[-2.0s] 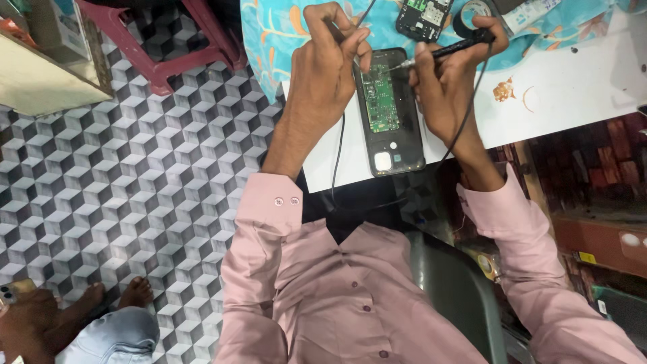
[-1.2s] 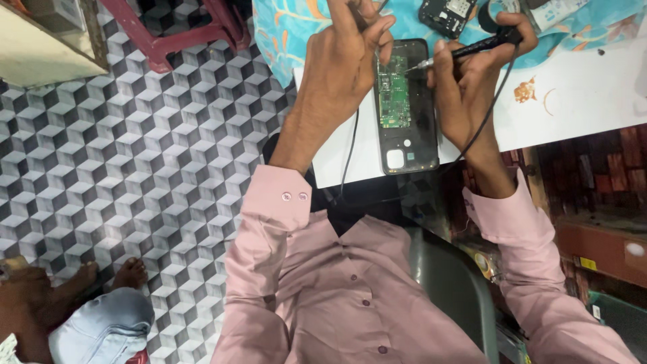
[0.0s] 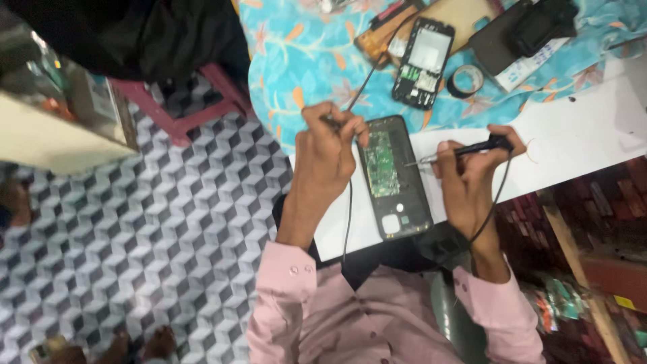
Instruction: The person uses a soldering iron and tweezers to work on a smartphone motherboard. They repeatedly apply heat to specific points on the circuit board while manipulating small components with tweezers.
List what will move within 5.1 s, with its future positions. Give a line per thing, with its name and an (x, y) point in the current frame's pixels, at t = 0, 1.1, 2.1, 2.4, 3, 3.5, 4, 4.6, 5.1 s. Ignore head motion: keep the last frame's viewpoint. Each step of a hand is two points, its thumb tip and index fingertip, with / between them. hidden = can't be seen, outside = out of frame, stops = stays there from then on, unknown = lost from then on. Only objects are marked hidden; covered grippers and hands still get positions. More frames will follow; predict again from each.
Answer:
right hand: (446, 143)/(484, 129) (442, 147)/(456, 154) (444, 148)/(482, 136) (445, 147)/(485, 137) (444, 147)/(484, 131) (445, 146)/(483, 134) (448, 149)/(485, 141) (448, 148)/(487, 137) (443, 147)/(477, 142)

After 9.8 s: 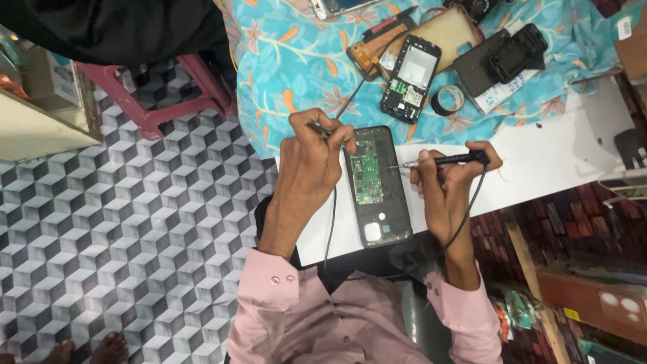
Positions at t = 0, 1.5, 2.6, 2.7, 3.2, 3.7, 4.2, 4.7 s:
black soldering iron: (439, 161) (444, 162) (384, 163) (383, 162) (440, 168) (462, 176) (468, 167) (430, 172)
right hand: (425, 152)/(456, 149) (434, 158)/(427, 132) (386, 171)/(397, 165) (386, 171)/(396, 162) (411, 147)/(423, 166) (516, 167)/(453, 170) (460, 159)/(451, 163) (413, 168)/(449, 149)

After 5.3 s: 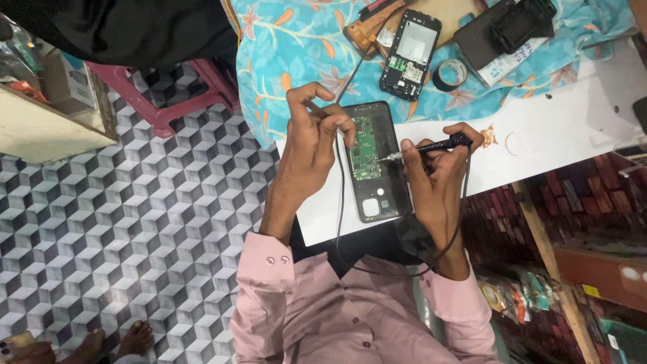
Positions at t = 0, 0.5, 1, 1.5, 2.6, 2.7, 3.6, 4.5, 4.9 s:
black soldering iron: (425, 149) (422, 147) (429, 144) (427, 144) (432, 144) (443, 140) (438, 137) (434, 135) (431, 134)
metal tweezers: (318, 115) (321, 119) (321, 127) (322, 127) (323, 133) (324, 135) (319, 134) (314, 129) (314, 130)
left hand: (335, 110)/(327, 98) (339, 117)/(327, 101) (330, 118)/(319, 107) (330, 116)/(320, 111) (338, 125)/(317, 122) (337, 127)/(319, 122) (333, 124)/(314, 127) (330, 119)/(310, 122) (330, 119)/(311, 121)
right hand: (406, 143)/(438, 137) (400, 141)/(417, 156) (410, 138)/(440, 138) (406, 135)/(426, 144) (415, 133)/(452, 126) (425, 137)/(456, 125) (425, 132)/(463, 119) (422, 131)/(460, 121) (419, 129)/(453, 124)

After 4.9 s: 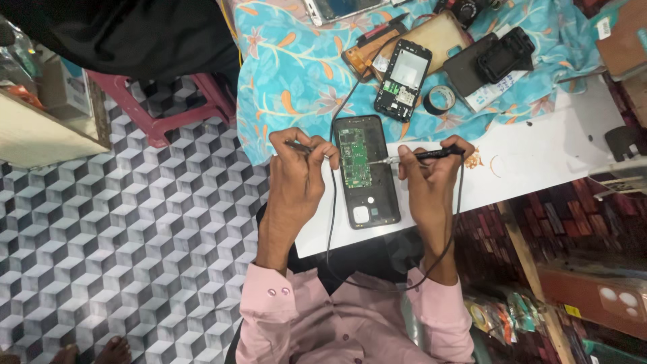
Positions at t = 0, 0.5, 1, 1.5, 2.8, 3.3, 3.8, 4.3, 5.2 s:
metal tweezers: (306, 149) (305, 149) (310, 154) (316, 144) (311, 145) (321, 133) (319, 150) (315, 140) (322, 141)
green circuit board: (355, 158) (355, 158) (355, 158) (355, 158) (364, 169) (361, 169) (357, 163) stops
left hand: (322, 139)/(303, 141) (325, 140)/(303, 143) (325, 146)/(306, 147) (329, 138)/(313, 135) (321, 139)/(315, 124) (328, 132)/(322, 109) (327, 146)/(319, 132) (323, 130)/(314, 123) (330, 139)/(323, 130)
right hand: (406, 151)/(438, 147) (406, 148)/(426, 148) (406, 147)/(414, 155) (395, 156)/(399, 180) (406, 160)/(404, 183) (395, 162)/(427, 154) (400, 147)/(422, 148) (402, 152)/(423, 156) (402, 147)/(431, 138)

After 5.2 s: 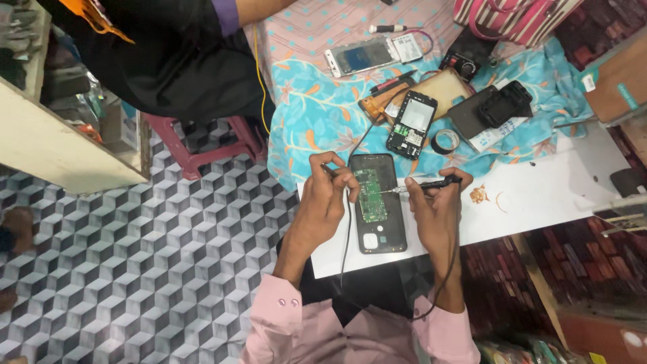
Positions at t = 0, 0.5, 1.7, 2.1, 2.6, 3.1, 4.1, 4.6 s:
left hand: (343, 174)/(337, 166) (338, 175)/(330, 169) (335, 170)/(327, 167) (335, 170)/(329, 165) (332, 171)/(326, 167) (329, 169)/(323, 166) (335, 176)/(327, 176) (333, 174)/(324, 174)
right hand: (410, 184)/(437, 178) (409, 185)/(435, 182) (418, 174)/(415, 203) (417, 175)/(435, 178) (417, 183)/(438, 185) (419, 185)/(449, 182) (421, 180)/(423, 197) (415, 175)/(444, 179)

